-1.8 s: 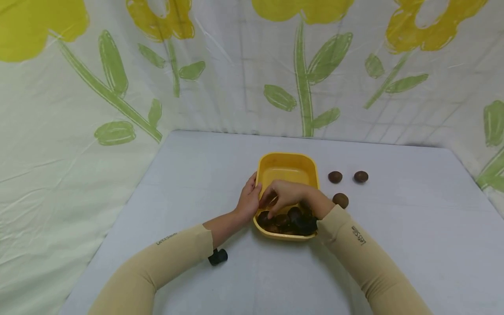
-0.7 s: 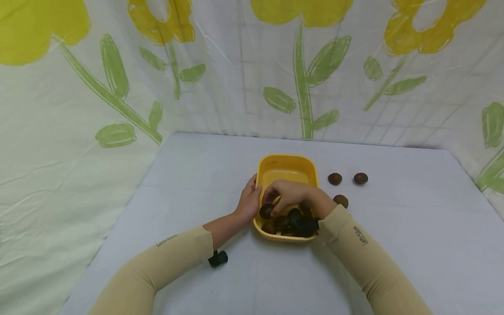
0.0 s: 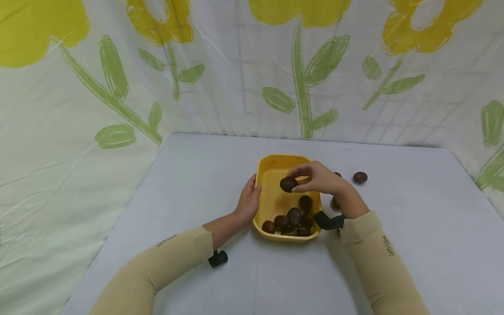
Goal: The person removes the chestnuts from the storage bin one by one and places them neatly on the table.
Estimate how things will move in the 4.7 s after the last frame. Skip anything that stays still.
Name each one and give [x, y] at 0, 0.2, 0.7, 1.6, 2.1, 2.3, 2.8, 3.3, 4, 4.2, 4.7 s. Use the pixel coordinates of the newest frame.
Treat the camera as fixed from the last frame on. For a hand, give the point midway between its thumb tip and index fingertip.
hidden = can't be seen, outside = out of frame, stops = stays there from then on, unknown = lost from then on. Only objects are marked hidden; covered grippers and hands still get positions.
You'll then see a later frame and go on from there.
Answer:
dark brown chestnut: [288, 184] [303, 180] [347, 183] [369, 196] [366, 201] stops
right hand: [286, 185] [301, 181] [345, 185] [368, 196] [366, 199] [367, 198] [371, 191] [372, 186] [344, 169] [331, 168] [300, 178]

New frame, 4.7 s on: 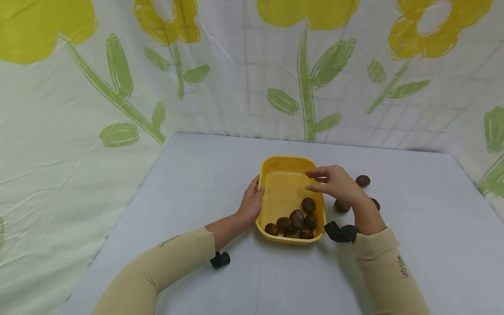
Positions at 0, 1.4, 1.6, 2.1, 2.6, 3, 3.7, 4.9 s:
brown chestnut: [308, 205] hidden hidden [305, 202] [304, 201] [309, 199] [349, 210] [378, 234]
right hand: [303, 181] [304, 206] [300, 204] [303, 209] [296, 203] [303, 199] [346, 209] [376, 233]

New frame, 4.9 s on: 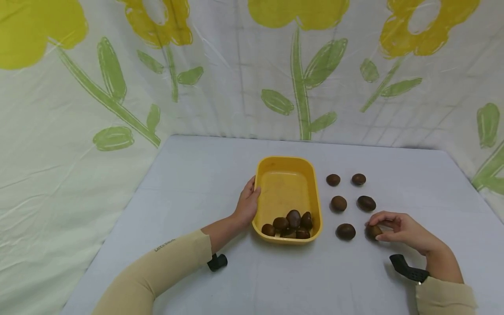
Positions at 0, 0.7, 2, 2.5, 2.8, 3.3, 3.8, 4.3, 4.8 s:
right hand: [372, 231] [372, 234] [381, 225] [366, 213] [347, 201] [307, 187] [281, 190] [275, 205] [270, 220]

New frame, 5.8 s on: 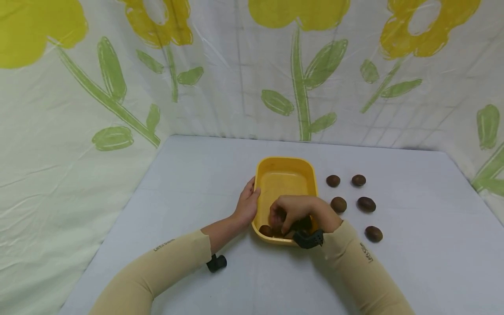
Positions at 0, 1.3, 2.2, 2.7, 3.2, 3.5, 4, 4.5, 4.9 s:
brown chestnut: [279, 225] [288, 204] [337, 188] [358, 185] [372, 184] [382, 183] [389, 185] stops
right hand: [274, 231] [283, 204] [333, 187] [355, 183] [370, 183] [378, 183] [385, 183] stops

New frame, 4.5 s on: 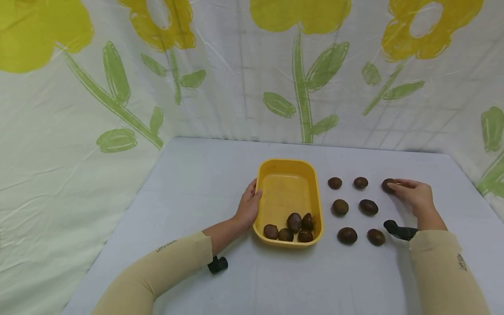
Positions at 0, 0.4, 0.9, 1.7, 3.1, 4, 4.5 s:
right hand: [387, 183] [386, 184] [406, 174] [361, 151] [272, 182] [260, 200] [262, 224]

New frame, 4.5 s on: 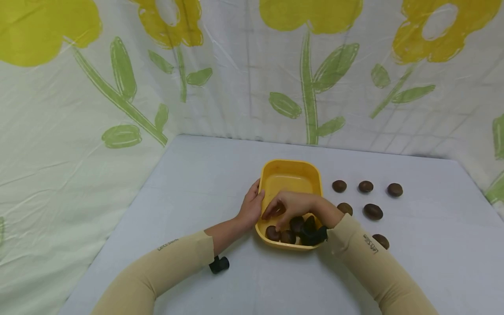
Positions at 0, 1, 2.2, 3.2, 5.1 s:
reddish brown chestnut: [272, 233] [276, 233] [328, 189] [405, 200] hidden
right hand: [265, 225] [272, 235] [324, 188] [406, 200] unknown

